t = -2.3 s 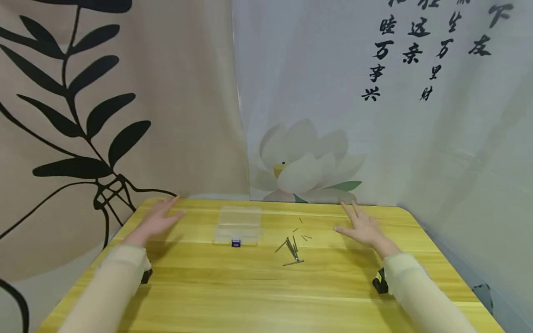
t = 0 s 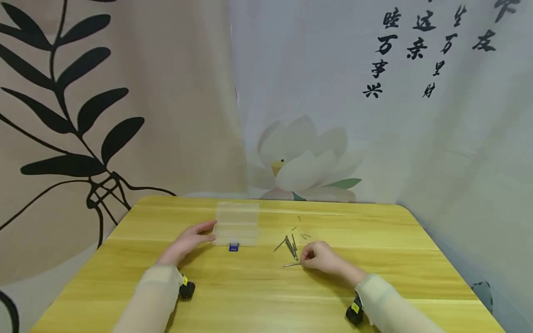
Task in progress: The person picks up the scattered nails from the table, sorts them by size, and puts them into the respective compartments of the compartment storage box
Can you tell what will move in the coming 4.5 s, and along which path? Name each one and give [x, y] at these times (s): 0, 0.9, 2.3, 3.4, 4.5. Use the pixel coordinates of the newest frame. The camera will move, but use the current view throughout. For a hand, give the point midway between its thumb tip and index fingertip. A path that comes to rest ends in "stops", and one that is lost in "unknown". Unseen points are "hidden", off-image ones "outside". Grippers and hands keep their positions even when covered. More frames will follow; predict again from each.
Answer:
long steel nail: [293, 265] [296, 228] [256, 217] [246, 226] [248, 233]
right hand: [297, 263] [301, 230] [260, 218] [251, 227] [284, 220]

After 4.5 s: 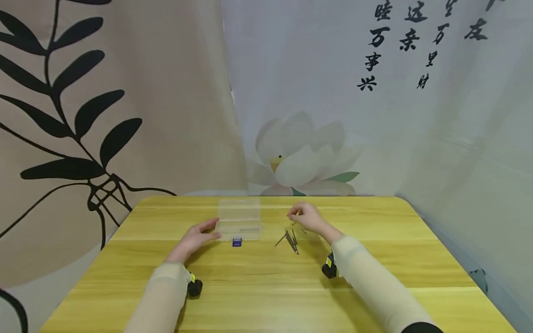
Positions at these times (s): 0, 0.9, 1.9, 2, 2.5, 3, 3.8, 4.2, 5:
long steel nail: [294, 244] [294, 244] [296, 235] [295, 236] [298, 236] [295, 223] [259, 217] [249, 218] [249, 228]
right hand: [283, 216] [290, 240] [296, 239] [297, 238] [300, 235] [290, 223] [262, 218] [253, 219] [252, 221]

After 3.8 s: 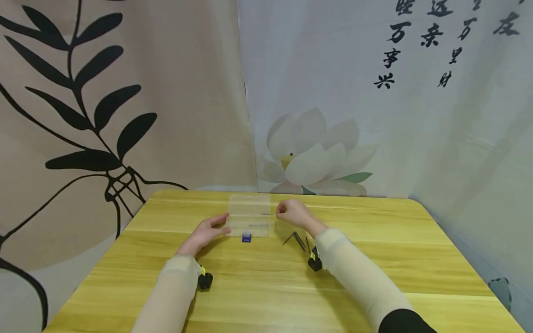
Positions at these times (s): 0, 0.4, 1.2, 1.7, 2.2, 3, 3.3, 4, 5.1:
long steel nail: [269, 215] [259, 215] [259, 224] stops
long steel nail: [308, 245] [308, 245] [308, 245] [308, 245] [308, 245] [308, 245] [311, 245] [314, 242] [309, 227]
right hand: [272, 215] [263, 216] [262, 218] [285, 218] [305, 244] [308, 252] [315, 249] [315, 242] [309, 225]

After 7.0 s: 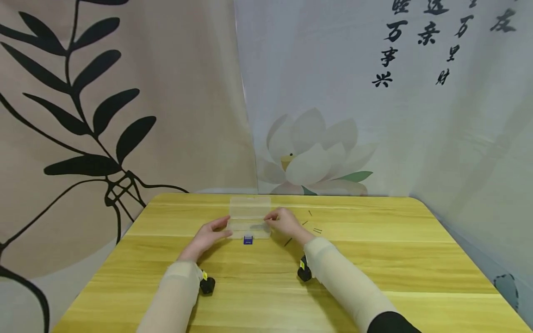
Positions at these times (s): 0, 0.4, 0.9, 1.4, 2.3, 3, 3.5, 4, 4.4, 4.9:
long steel nail: [304, 242] [304, 242] [304, 242] [304, 242] [308, 231] [314, 215] [298, 219] [272, 220] [263, 223] [266, 221]
right hand: [261, 220] [278, 220] [293, 238] [295, 240] [300, 230] [305, 211] [290, 216] [267, 219] [258, 218] [264, 216]

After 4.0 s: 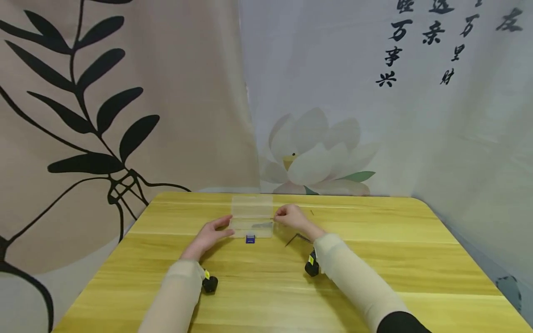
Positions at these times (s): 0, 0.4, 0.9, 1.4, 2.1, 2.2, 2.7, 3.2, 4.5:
long steel nail: [274, 219] [266, 222] [268, 220] [262, 225] [263, 225] [263, 225] hidden hidden hidden
long steel nail: [304, 238] [304, 238] [304, 238] [304, 238] [304, 238] [304, 238] [307, 240] [307, 239] [308, 213]
right hand: [269, 219] [261, 218] [266, 215] [261, 218] [291, 227] [296, 231] [304, 242] [304, 242] [304, 213]

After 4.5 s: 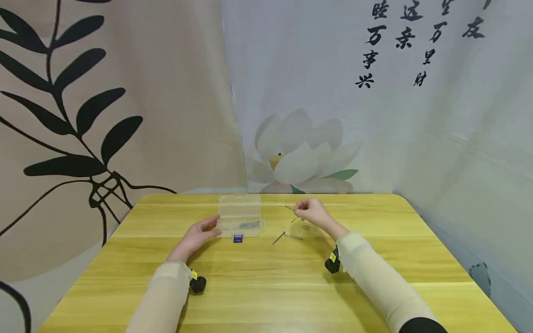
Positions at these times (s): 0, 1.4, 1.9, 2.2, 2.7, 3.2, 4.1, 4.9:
long steel nail: [293, 210] [251, 223] [250, 224] hidden hidden hidden hidden hidden
long steel nail: [293, 237] [293, 237] [293, 237] [293, 237] [292, 238] [290, 238] [280, 221] [245, 223]
right hand: [290, 211] [246, 218] [267, 217] [281, 225] [287, 240] [287, 237] [276, 220] [242, 219]

